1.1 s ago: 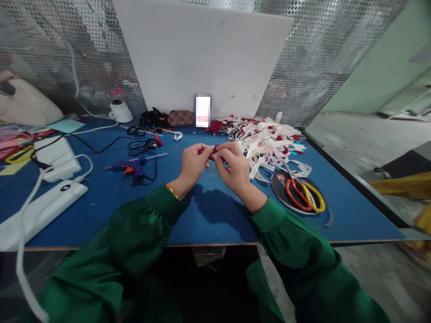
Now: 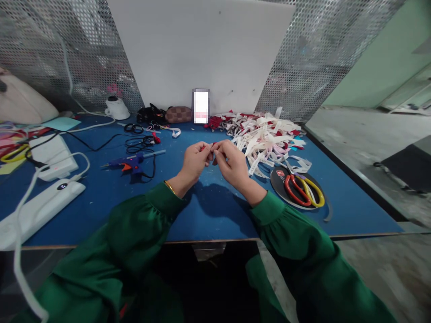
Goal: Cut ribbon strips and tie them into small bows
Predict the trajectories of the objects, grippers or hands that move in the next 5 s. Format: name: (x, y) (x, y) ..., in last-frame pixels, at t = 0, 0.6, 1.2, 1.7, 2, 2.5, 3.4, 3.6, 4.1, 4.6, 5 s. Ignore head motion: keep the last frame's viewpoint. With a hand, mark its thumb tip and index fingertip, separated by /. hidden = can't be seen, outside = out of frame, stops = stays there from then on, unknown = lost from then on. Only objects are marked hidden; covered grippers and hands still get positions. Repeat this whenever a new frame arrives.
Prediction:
red ribbon strip: (213, 150) (204, 152) (211, 144) (220, 145) (221, 149) (213, 148) (208, 147) (205, 150) (207, 149) (211, 163) (213, 159)
left hand: (217, 143)/(211, 154) (212, 148)/(210, 158) (194, 129)/(215, 143) (218, 150)/(220, 141) (226, 155)/(222, 144) (218, 147)/(216, 150) (210, 145)/(209, 152) (211, 146)/(207, 150) (213, 144)/(210, 149) (213, 147)/(212, 153) (212, 150)/(211, 154)
right hand: (216, 152)/(216, 161) (212, 158)/(210, 162) (216, 146)/(217, 152) (211, 153)/(218, 151) (217, 154)/(219, 154) (219, 152)/(215, 155) (212, 154)/(216, 162) (211, 156)/(213, 165) (210, 149)/(211, 155) (206, 156)/(209, 164) (206, 158)/(210, 166)

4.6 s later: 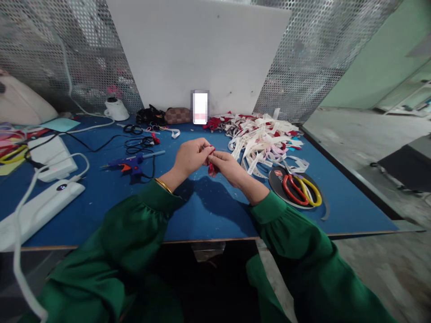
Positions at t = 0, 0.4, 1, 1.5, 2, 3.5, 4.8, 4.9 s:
red ribbon strip: (211, 163) (212, 159) (208, 153) (213, 160) (216, 156) stops
left hand: (212, 147)/(211, 154) (212, 150)/(211, 155) (215, 146)/(211, 152) (216, 154)/(213, 157) (214, 154)/(214, 158) (214, 146)/(213, 148) (208, 146)/(210, 140) (205, 141)/(207, 136)
right hand: (205, 156)/(208, 165) (206, 158)/(209, 167) (208, 155)/(210, 165) (216, 148)/(215, 153) (217, 147)/(220, 151) (210, 157)/(210, 158) (214, 154)/(216, 158) (213, 152)/(217, 157)

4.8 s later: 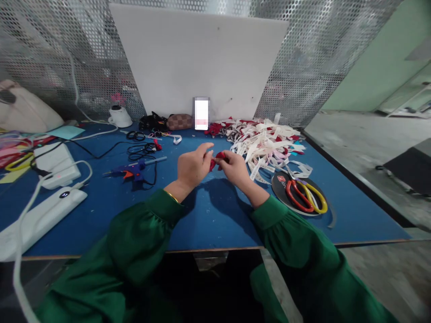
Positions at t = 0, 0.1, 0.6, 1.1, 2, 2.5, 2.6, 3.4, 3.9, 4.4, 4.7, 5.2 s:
left hand: (210, 152)/(212, 146) (208, 147)/(209, 142) (211, 148)/(210, 151) (213, 154)/(211, 159) (220, 155)/(216, 164) (218, 147)/(213, 154) (217, 147)/(212, 154) (219, 152)/(217, 157) (217, 154)/(217, 156) (215, 153)/(216, 155) (215, 153)/(215, 155) (212, 152)/(215, 151)
right hand: (216, 159)/(218, 164) (216, 158)/(219, 162) (221, 150)/(222, 148) (213, 158)/(218, 166) (221, 151)/(220, 156) (220, 152)/(219, 157) (218, 153)/(217, 158) (221, 151)/(221, 155) (220, 153)/(220, 155) (221, 153)/(221, 156) (220, 152)/(220, 157) (223, 150)/(223, 155)

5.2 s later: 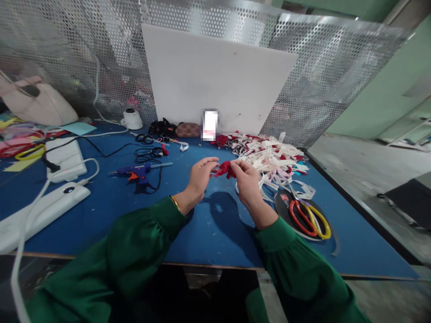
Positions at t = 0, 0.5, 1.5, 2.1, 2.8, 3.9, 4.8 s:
red ribbon strip: (225, 169) (225, 167) (219, 167) (221, 171) (216, 172) (220, 177) (221, 176)
left hand: (219, 163)/(222, 163) (224, 165)/(221, 167) (221, 162)/(217, 164) (226, 164)/(223, 165) (220, 163)/(217, 163) (227, 168)/(222, 166) (220, 168)/(221, 167)
right hand: (231, 162)/(229, 167) (233, 159)/(229, 161) (223, 167)/(226, 165) stops

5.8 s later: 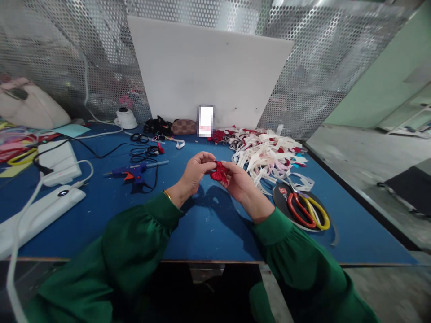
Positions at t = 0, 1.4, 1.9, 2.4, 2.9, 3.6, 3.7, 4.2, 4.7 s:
red ribbon strip: (220, 172) (215, 164) (217, 166) (216, 167) (220, 166) (219, 167) (218, 167) (221, 160) (221, 165)
left hand: (218, 165)/(215, 161) (213, 159)/(209, 156) (222, 161)/(218, 164) (222, 164)/(217, 166) (222, 160)/(219, 166) (222, 160)/(218, 168) (223, 160)/(220, 167) (223, 160)/(220, 164) (225, 166)/(220, 171)

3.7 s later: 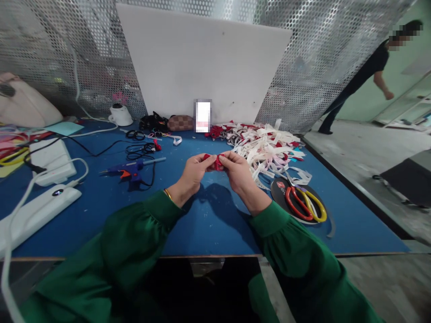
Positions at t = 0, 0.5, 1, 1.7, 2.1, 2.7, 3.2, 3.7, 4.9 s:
left hand: (221, 156)/(217, 163) (221, 155)/(218, 159) (223, 162)/(218, 167) (222, 168)/(221, 174) (219, 158)/(218, 164) (219, 156)/(215, 161) (219, 154)/(216, 160) (225, 162)/(221, 168) (213, 158)/(211, 159)
right hand: (219, 157)/(222, 160) (222, 153)/(222, 154) (220, 158)/(222, 160) (220, 160)/(224, 163) (225, 150)/(222, 156) (219, 159)/(221, 161) (223, 155)/(224, 158) (221, 157)/(223, 162) (214, 162)/(217, 164)

